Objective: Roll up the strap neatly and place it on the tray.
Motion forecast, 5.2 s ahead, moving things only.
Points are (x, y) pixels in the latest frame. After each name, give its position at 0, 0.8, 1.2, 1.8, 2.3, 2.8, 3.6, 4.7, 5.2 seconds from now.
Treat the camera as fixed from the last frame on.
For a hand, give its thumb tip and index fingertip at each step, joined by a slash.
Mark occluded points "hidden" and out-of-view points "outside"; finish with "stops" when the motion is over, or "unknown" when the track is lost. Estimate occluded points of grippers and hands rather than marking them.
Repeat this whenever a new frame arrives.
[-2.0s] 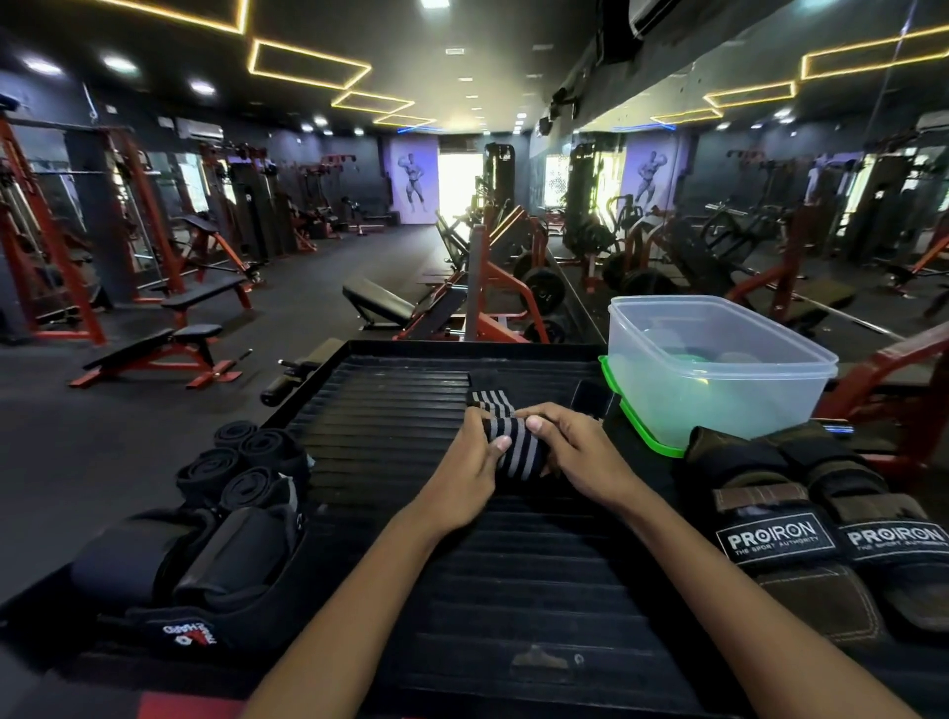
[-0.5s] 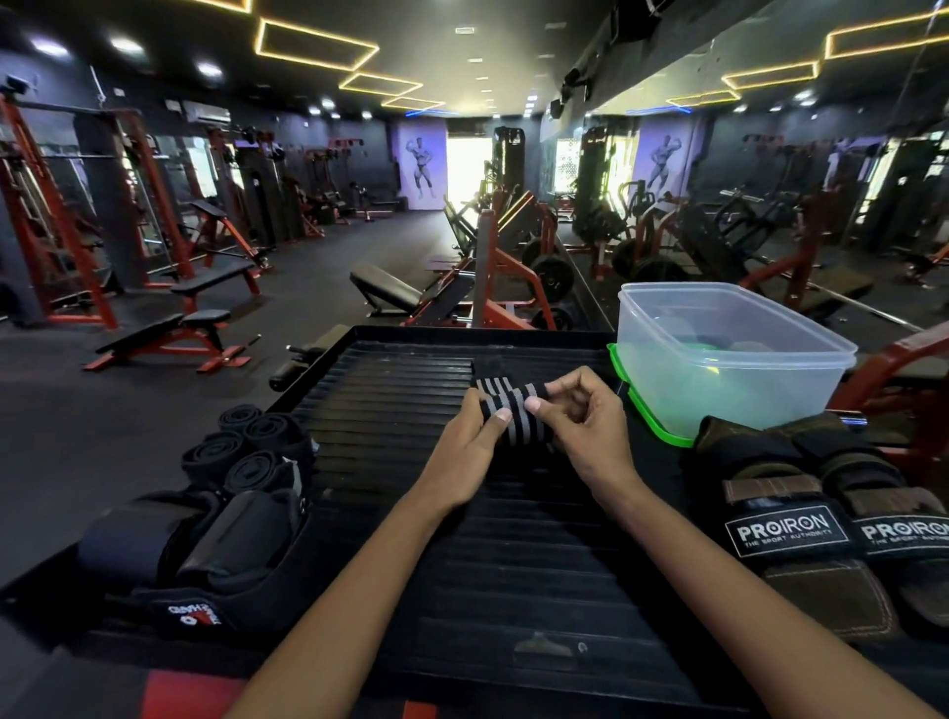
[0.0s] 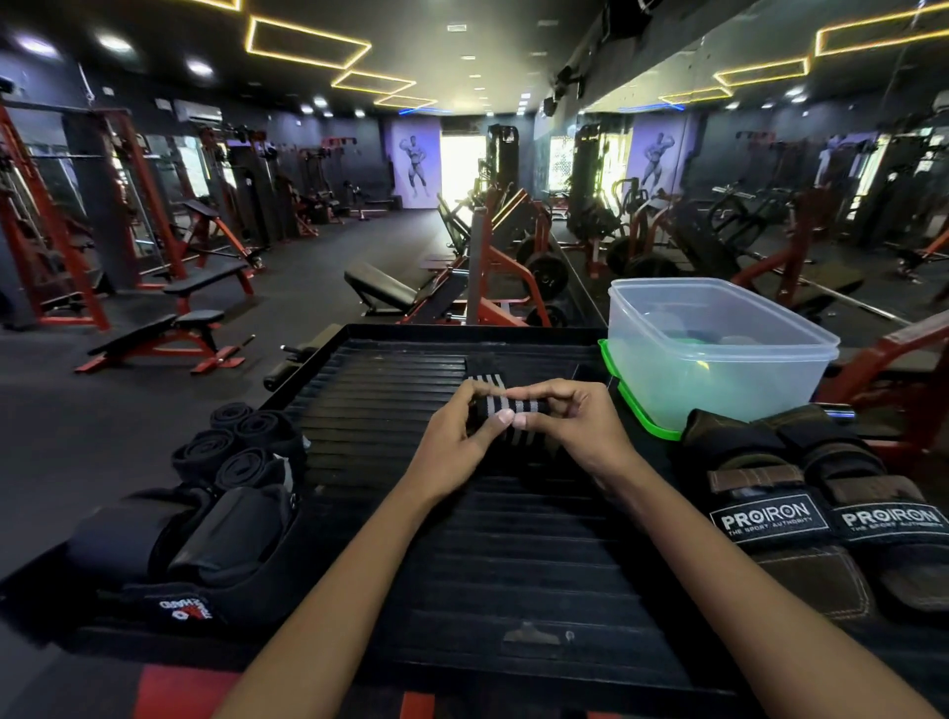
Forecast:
left hand: (508, 411)/(511, 397) (503, 407)/(505, 384) (488, 402)/(483, 385) (490, 403)/(484, 388) (501, 408)/(495, 415) (496, 403)/(502, 394) (484, 398)/(478, 385) (503, 405)/(507, 380) (503, 405)/(505, 385)
right hand: (511, 422)/(509, 392) (514, 410)/(518, 388) (518, 400)/(521, 372) (510, 409)/(512, 366) (513, 417)/(510, 398) (511, 424)/(514, 396) (514, 407)/(526, 366) (516, 407)/(514, 375) (516, 411)/(516, 385)

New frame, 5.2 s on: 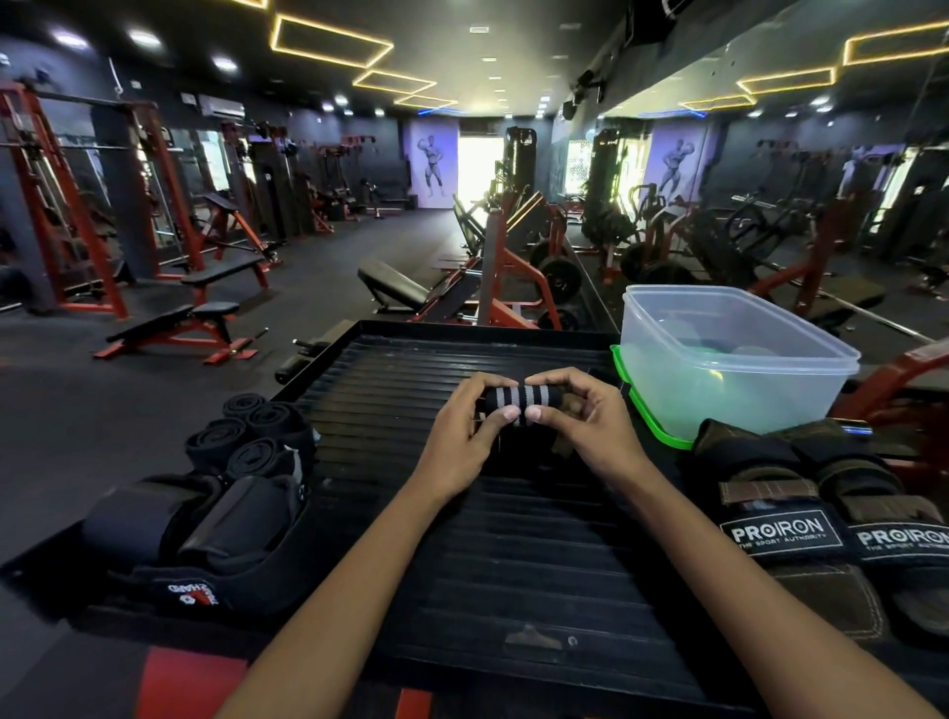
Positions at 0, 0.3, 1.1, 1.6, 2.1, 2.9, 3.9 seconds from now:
left hand: (512, 406)/(515, 386) (507, 405)/(511, 386) (515, 409)/(516, 390) (509, 424)/(506, 387) (507, 431)/(509, 398) (500, 411)/(488, 403) (514, 413)/(495, 413)
right hand: (525, 413)/(526, 387) (523, 412)/(524, 385) (523, 414)/(524, 390) (515, 426)/(518, 394) (518, 432)/(516, 406) (513, 409)/(503, 394) (514, 424)/(515, 386)

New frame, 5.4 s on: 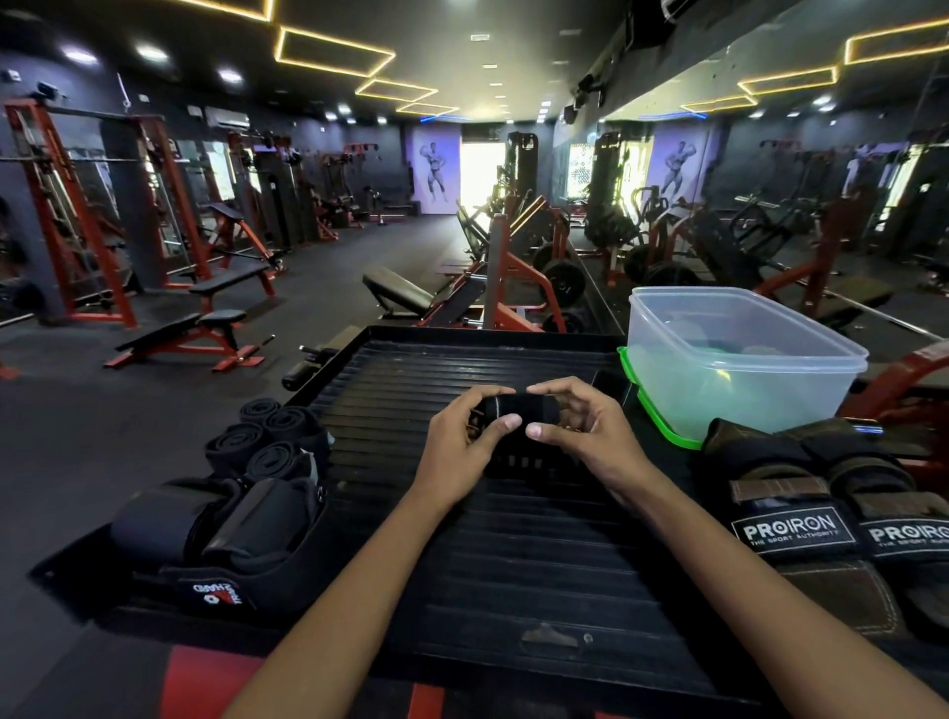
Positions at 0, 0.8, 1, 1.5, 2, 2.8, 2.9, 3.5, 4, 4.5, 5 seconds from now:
black and grey striped wrist strap: (520, 417) (526, 423) (524, 424) (523, 426) (523, 421) (525, 416) (522, 418) (524, 413) (511, 401) stops
left hand: (515, 414)/(513, 392) (527, 433)/(519, 393) (522, 428)/(518, 394) (523, 428)/(515, 394) (524, 431)/(515, 388) (525, 428)/(514, 390) (522, 424)/(510, 394) (527, 428)/(509, 387) (523, 429)/(497, 383) (512, 423)/(496, 375) (513, 427)/(501, 380)
right hand: (528, 432)/(532, 394) (531, 419)/(530, 394) (531, 426)/(527, 396) (533, 417)/(532, 393) (531, 422)/(529, 388) (536, 412)/(532, 390) (534, 416)/(528, 390) (530, 421)/(527, 388) (530, 413)/(540, 370) (518, 415)/(531, 369) (515, 415)/(527, 369)

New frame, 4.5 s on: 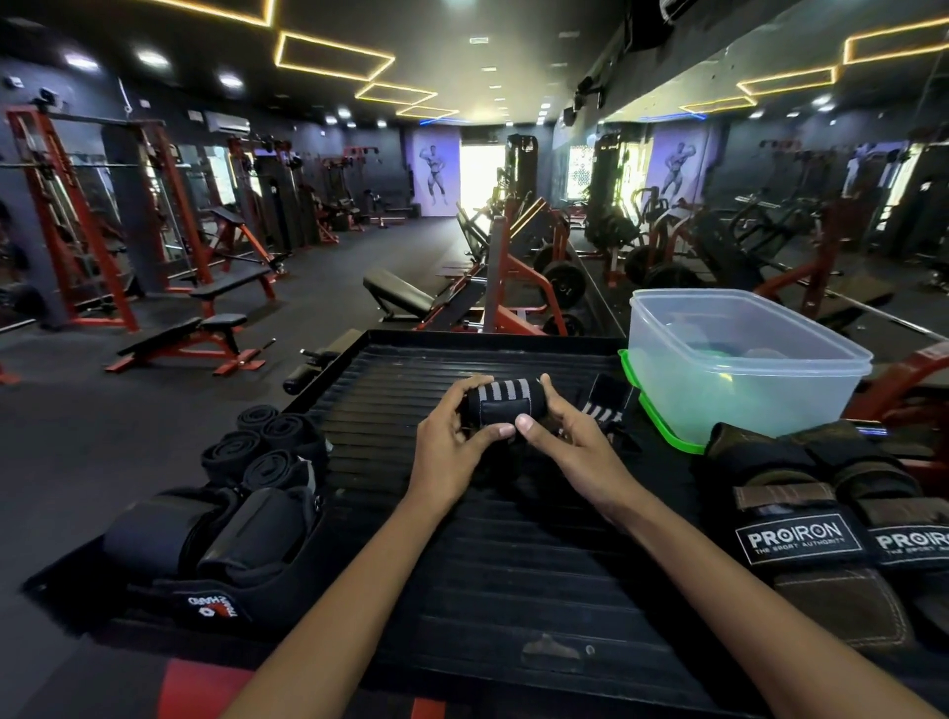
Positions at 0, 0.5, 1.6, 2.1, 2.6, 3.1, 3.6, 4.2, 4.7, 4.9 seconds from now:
black and grey striped wrist strap: (506, 405) (504, 407) (508, 417) (504, 416) (519, 424) (509, 418) (508, 418) (519, 428) (528, 423) (528, 424)
left hand: (511, 428)/(495, 380) (512, 432)/(499, 385) (516, 422)/(498, 416) (520, 422)/(506, 415) (537, 446)/(523, 395) (526, 434)/(516, 402) (524, 428)/(514, 407) (518, 409)/(516, 430) (523, 433)/(519, 404) (527, 446)/(524, 401)
right hand: (517, 420)/(530, 374) (514, 421)/(526, 373) (523, 445)/(529, 386) (518, 445)/(525, 380) (533, 437)/(531, 388) (531, 446)/(527, 389) (525, 436)/(527, 383) (524, 438)/(521, 379) (525, 446)/(523, 403) (531, 448)/(525, 402)

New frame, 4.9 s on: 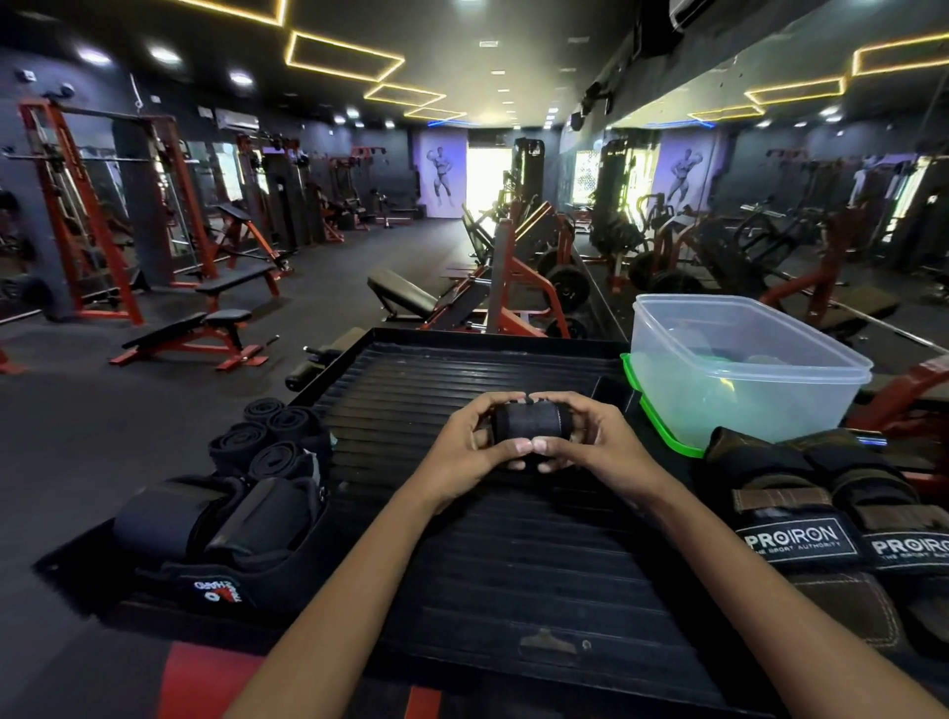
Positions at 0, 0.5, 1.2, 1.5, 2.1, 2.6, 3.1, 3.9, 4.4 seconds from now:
black and grey striped wrist strap: (531, 422) (529, 423) (529, 428) (528, 428) (517, 424) (402, 444) (346, 389) (293, 387) (296, 394)
left hand: (529, 444)/(527, 400) (526, 423)/(524, 421) (527, 446)/(521, 407) (528, 449)/(520, 404) (480, 406)/(475, 369) (280, 446)/(282, 416) (252, 400)/(254, 378) (251, 396)/(254, 376) (279, 379)/(283, 359)
right hand: (533, 447)/(528, 402) (534, 423)/(524, 423) (530, 449)/(529, 407) (535, 435)/(532, 406) (517, 446)/(524, 395) (395, 468)/(393, 411) (347, 416)/(336, 370) (297, 415)/(297, 378) (391, 408)/(393, 379)

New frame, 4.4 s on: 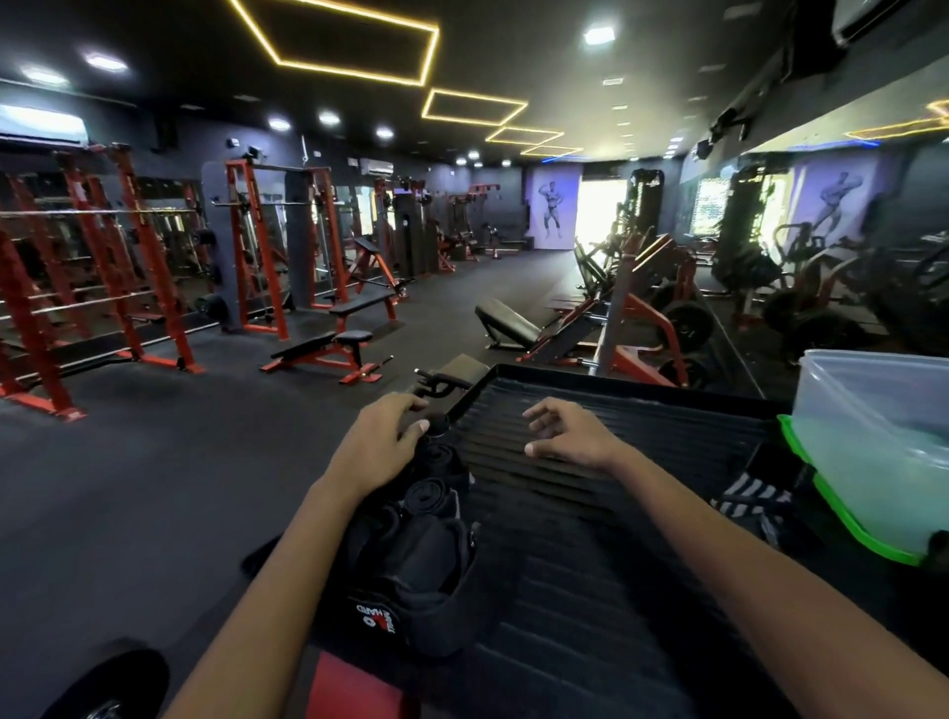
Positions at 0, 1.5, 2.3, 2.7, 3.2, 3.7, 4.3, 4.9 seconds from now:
black and grey striped wrist strap: (759, 498) (713, 490) (710, 508) (741, 500) (723, 507) (723, 525) (723, 506) (732, 499)
left hand: (431, 417)/(434, 397) (703, 530)/(697, 502) (691, 516)/(690, 488) (690, 536)/(705, 512) (703, 571)/(706, 561) (724, 598)/(743, 587) (745, 602)/(746, 581) (733, 549)/(731, 525)
right hand: (528, 454)/(529, 424) (715, 507)/(726, 524) (709, 503)/(744, 516) (821, 459)/(828, 460) (778, 495)/(792, 437) (736, 487)/(743, 480) (743, 467)/(740, 458) (740, 551)/(753, 539)

